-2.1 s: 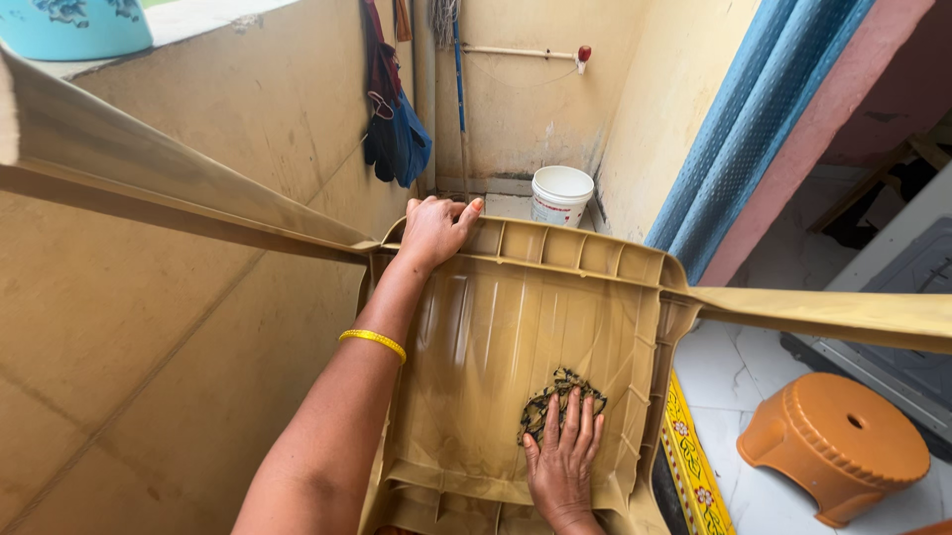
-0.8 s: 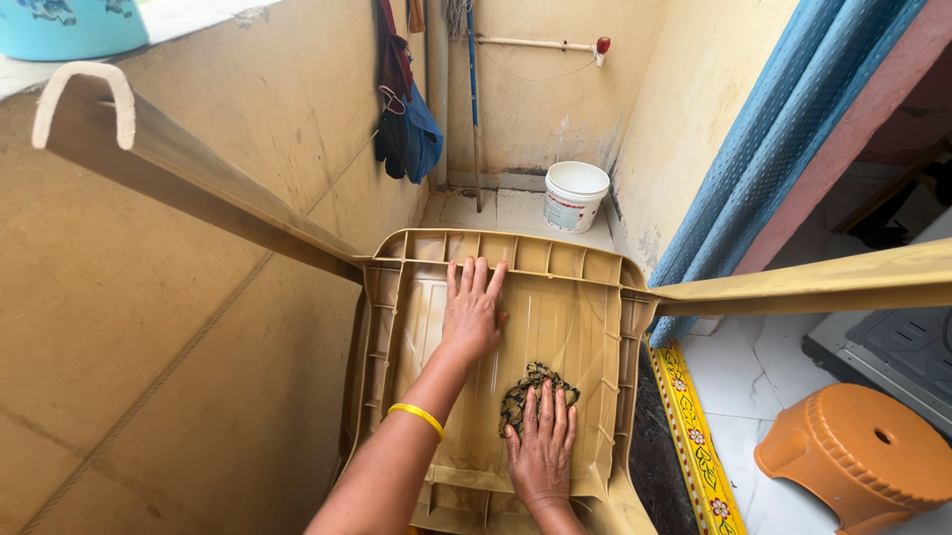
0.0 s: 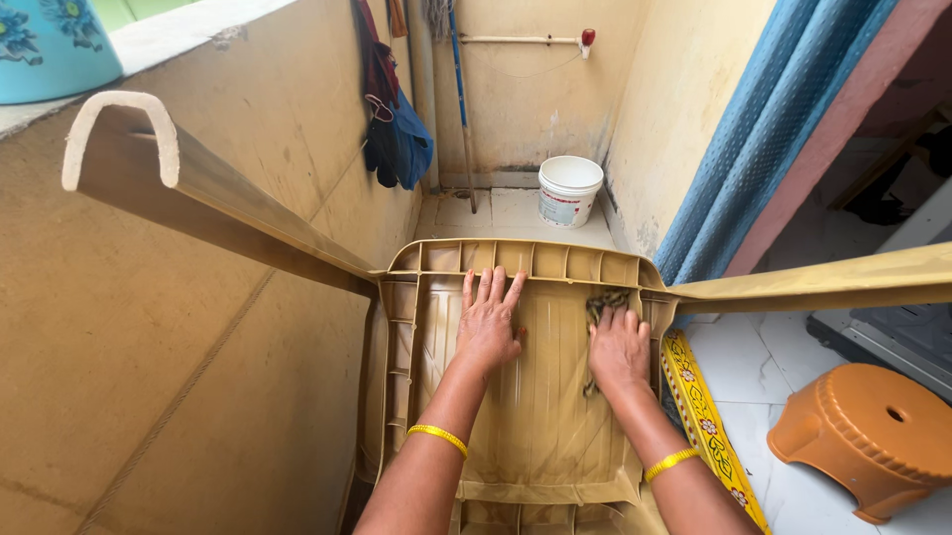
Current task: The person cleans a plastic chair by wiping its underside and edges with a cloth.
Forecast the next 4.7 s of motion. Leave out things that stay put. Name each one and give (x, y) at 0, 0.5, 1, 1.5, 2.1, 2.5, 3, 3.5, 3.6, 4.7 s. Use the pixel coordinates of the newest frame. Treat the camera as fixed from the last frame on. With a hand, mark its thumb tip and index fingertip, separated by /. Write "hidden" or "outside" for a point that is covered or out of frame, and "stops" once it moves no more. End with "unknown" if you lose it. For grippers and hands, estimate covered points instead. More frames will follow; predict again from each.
tan plastic chair: (524, 379) (528, 391) (520, 390) (512, 391) (521, 380) (538, 375) (535, 392) (513, 401) (511, 397) (506, 389)
yellow and black patterned cloth: (608, 312) (600, 451) (576, 465) (494, 325) (472, 307) (436, 296) (448, 436) (541, 413) (550, 404) (544, 303)
left hand: (517, 336)/(520, 270) (524, 347)/(505, 286) (483, 422)/(467, 376) (455, 399)/(432, 367) (501, 332)/(493, 293) (460, 316)/(436, 286) (508, 456)/(452, 428) (573, 485)/(573, 430) (572, 469)/(583, 418) (563, 337)/(569, 305)
right hand: (589, 328)/(607, 313) (596, 464)/(594, 445) (568, 485)/(564, 485) (528, 341)/(527, 304) (541, 415)/(556, 370) (543, 416)/(556, 374) (544, 424)/(557, 380) (566, 408)/(572, 373) (571, 404)/(580, 369) (561, 398)/(584, 360)

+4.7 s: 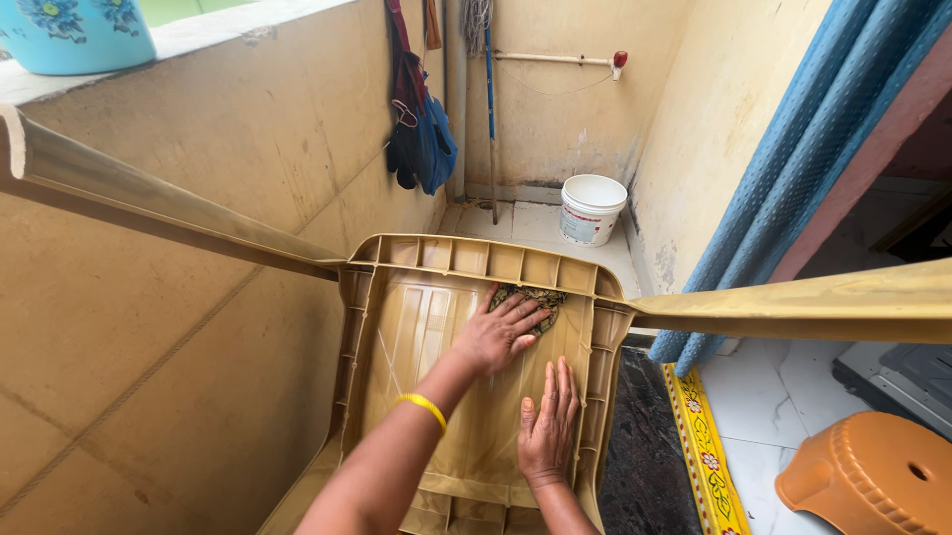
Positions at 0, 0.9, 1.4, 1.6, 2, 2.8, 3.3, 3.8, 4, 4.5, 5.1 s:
tan plastic chair: (469, 379) (472, 363) (473, 371) (480, 368) (492, 380) (478, 365) (477, 364) stops
yellow and black patterned cloth: (525, 308) (536, 306) (526, 301) (533, 300) (557, 198) (545, 253) (612, 286) (602, 283) (601, 302) (622, 312) (613, 342)
left hand: (539, 341)/(549, 312) (524, 302)/(503, 270) (520, 306)/(502, 272) (516, 307)/(507, 268) (493, 195)/(480, 165) (510, 292)/(488, 234) (498, 305)/(489, 234) (496, 313)/(490, 237) (494, 311)/(489, 235) (501, 309)/(493, 232) (524, 378)/(512, 307)
right hand: (525, 396)/(553, 363) (496, 320)/(522, 298) (513, 326)/(535, 300) (535, 336)/(533, 315) (580, 196)/(578, 179) (539, 280)/(534, 261) (603, 294)/(604, 277) (611, 291)/(608, 282) (617, 294)/(615, 292) (620, 352)/(604, 312) (613, 377)/(601, 354)

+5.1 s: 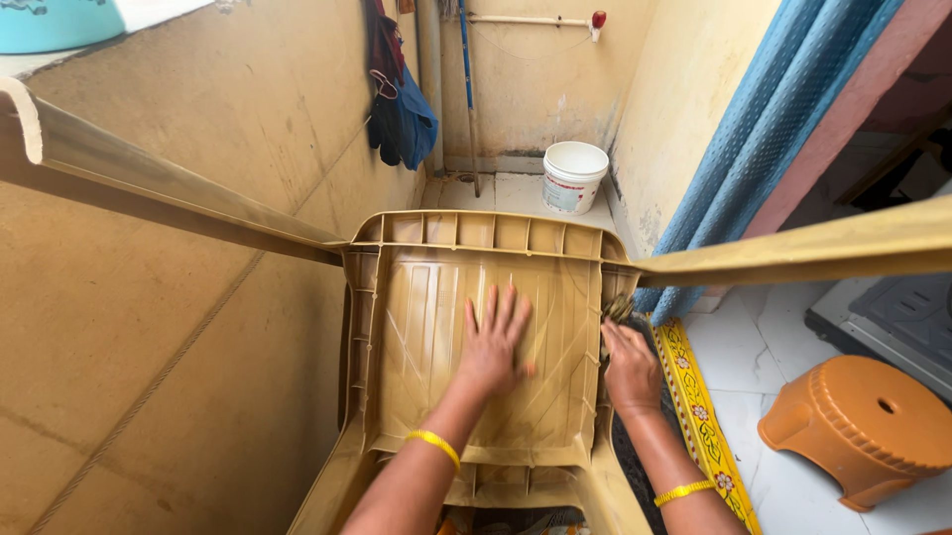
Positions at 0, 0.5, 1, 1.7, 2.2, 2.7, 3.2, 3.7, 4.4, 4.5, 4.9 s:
tan plastic chair: (483, 349) (483, 346) (483, 349) (480, 347) (480, 354) (490, 356) (490, 361) (495, 359) (506, 356) (503, 354) (491, 361)
yellow and black patterned cloth: (619, 309) (617, 321) (592, 435) (551, 289) (554, 308) (423, 284) (421, 376) (370, 273) (379, 273) (376, 276) (378, 308)
left hand: (532, 353)/(515, 282) (528, 406)/(526, 312) (529, 405)/(527, 314) (524, 404)/(521, 319) (565, 334)/(575, 297) (425, 297)/(417, 255) (430, 399)/(408, 361) (373, 286)/(343, 262) (378, 296)/(378, 280) (372, 295)/(375, 282) (363, 321)/(366, 304)
right hand: (621, 343)/(608, 322) (611, 359)/(602, 329) (601, 419)/(613, 409) (551, 365)/(544, 324) (535, 410)/(541, 373) (529, 413)/(535, 375) (528, 420)/(535, 383) (475, 470)/(463, 436) (480, 465)/(471, 452) (483, 474)/(472, 455) (475, 474)/(468, 457)

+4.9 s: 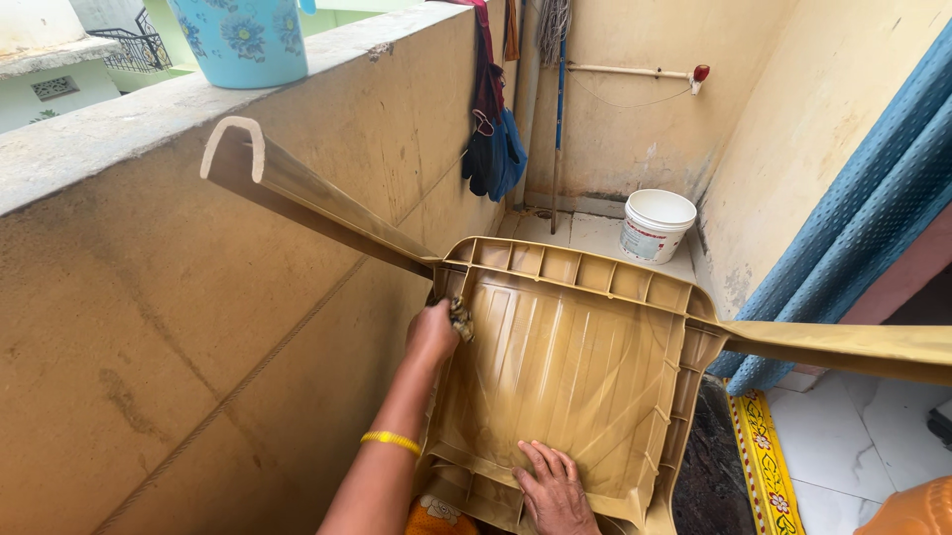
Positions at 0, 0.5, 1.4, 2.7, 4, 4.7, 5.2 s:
yellow and black patterned cloth: (458, 317) (467, 300) (556, 429) (593, 320) (589, 487) (704, 347) (761, 341)
left hand: (444, 325)/(449, 312) (454, 295)/(461, 283) (486, 348)/(478, 324) (487, 371)/(452, 323) (624, 333)/(638, 276) (611, 364)/(622, 291) (610, 366)/(623, 289)
right hand: (521, 488)/(517, 471) (524, 488)/(517, 468) (555, 449)/(564, 412) (587, 340)/(592, 308) (602, 482)/(602, 488) (717, 337)/(716, 327) (800, 338)/(785, 331)

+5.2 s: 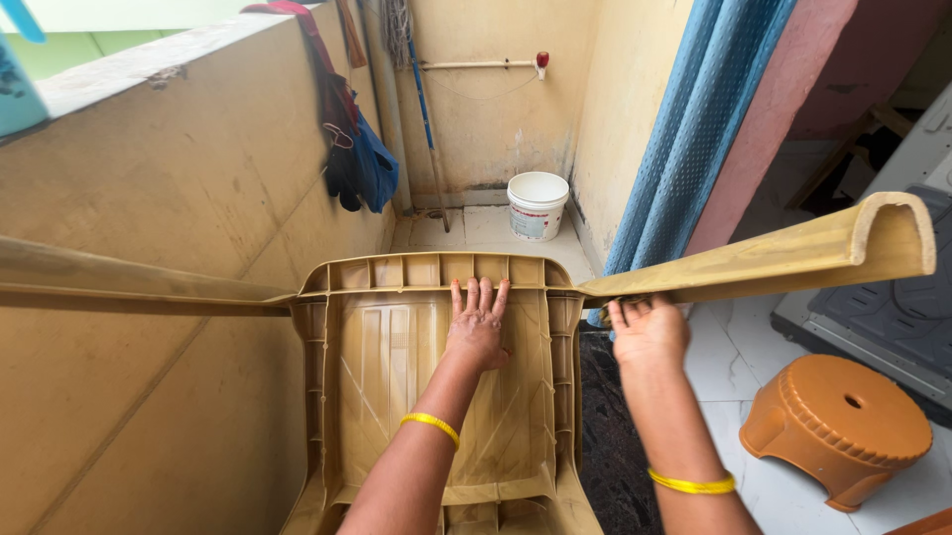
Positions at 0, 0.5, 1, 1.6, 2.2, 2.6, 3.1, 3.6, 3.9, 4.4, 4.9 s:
tan plastic chair: (443, 389) (431, 420) (424, 446) (418, 435) (418, 429) (419, 420) (410, 463) (421, 422) (431, 403) (430, 420) (422, 428)
yellow and black patterned cloth: (631, 302) (715, 284) outside (813, 255) (905, 224) (819, 224) (695, 225) (703, 217) (637, 252) (591, 267) (714, 242)
left hand: (504, 359)/(501, 280) (687, 245)/(701, 221) (718, 250)/(749, 244) (699, 259)/(725, 252) (703, 253)/(726, 244) (697, 240)/(714, 213) (660, 209)/(668, 165) (765, 225)/(773, 212) (642, 248)/(659, 255) (620, 264)/(617, 271) (823, 253)/(812, 265)
right hand: (659, 292)/(649, 287) (751, 269)/(730, 246) outside (833, 217)/(826, 224) (936, 202)/(879, 190) unknown

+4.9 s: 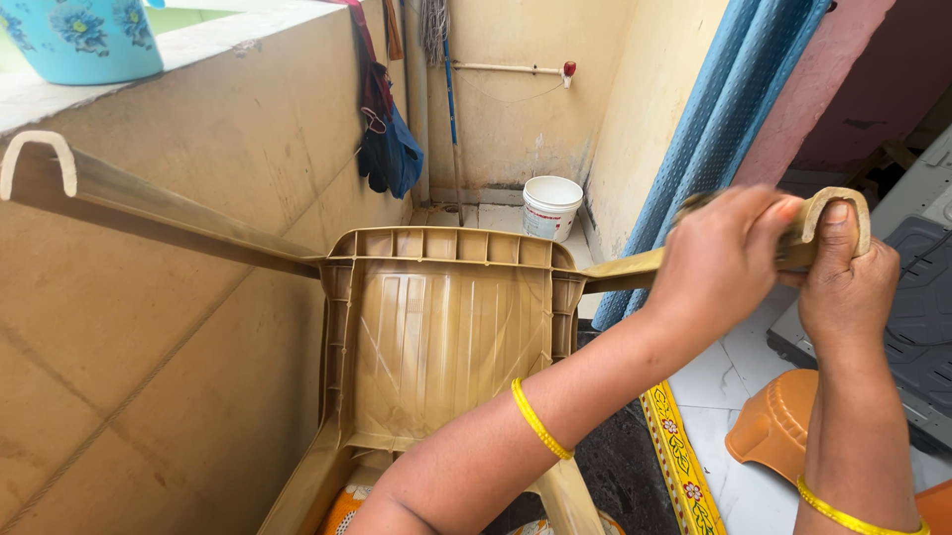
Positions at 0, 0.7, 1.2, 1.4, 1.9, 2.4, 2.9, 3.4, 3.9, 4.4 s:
tan plastic chair: (449, 354) (435, 354) (435, 354) (435, 354) (414, 316) (423, 303) (441, 308) (445, 330) (447, 339) (440, 330)
yellow and black patterned cloth: (699, 204) (524, 286) (452, 342) (469, 338) (214, 128) (303, 201) (352, 235) (299, 240) (308, 188) (423, 256)
left hand: (777, 211)/(771, 224) (501, 235)/(533, 236) (310, 259)/(314, 244) (135, 267)/(138, 243) (31, 211)/(95, 136) (37, 172)/(150, 149) (160, 178)/(216, 165) (153, 181)/(213, 164) (125, 191)/(207, 162) (136, 204)/(203, 158)
right hand: (841, 199)/(795, 214) (602, 300)/(630, 253) (497, 315)/(489, 306) (481, 303)/(470, 293) (254, 99)/(230, 90) (307, 193)/(291, 208) (365, 244)/(362, 234) (285, 199)/(274, 201) (316, 155)/(284, 131) (432, 268)/(428, 256)

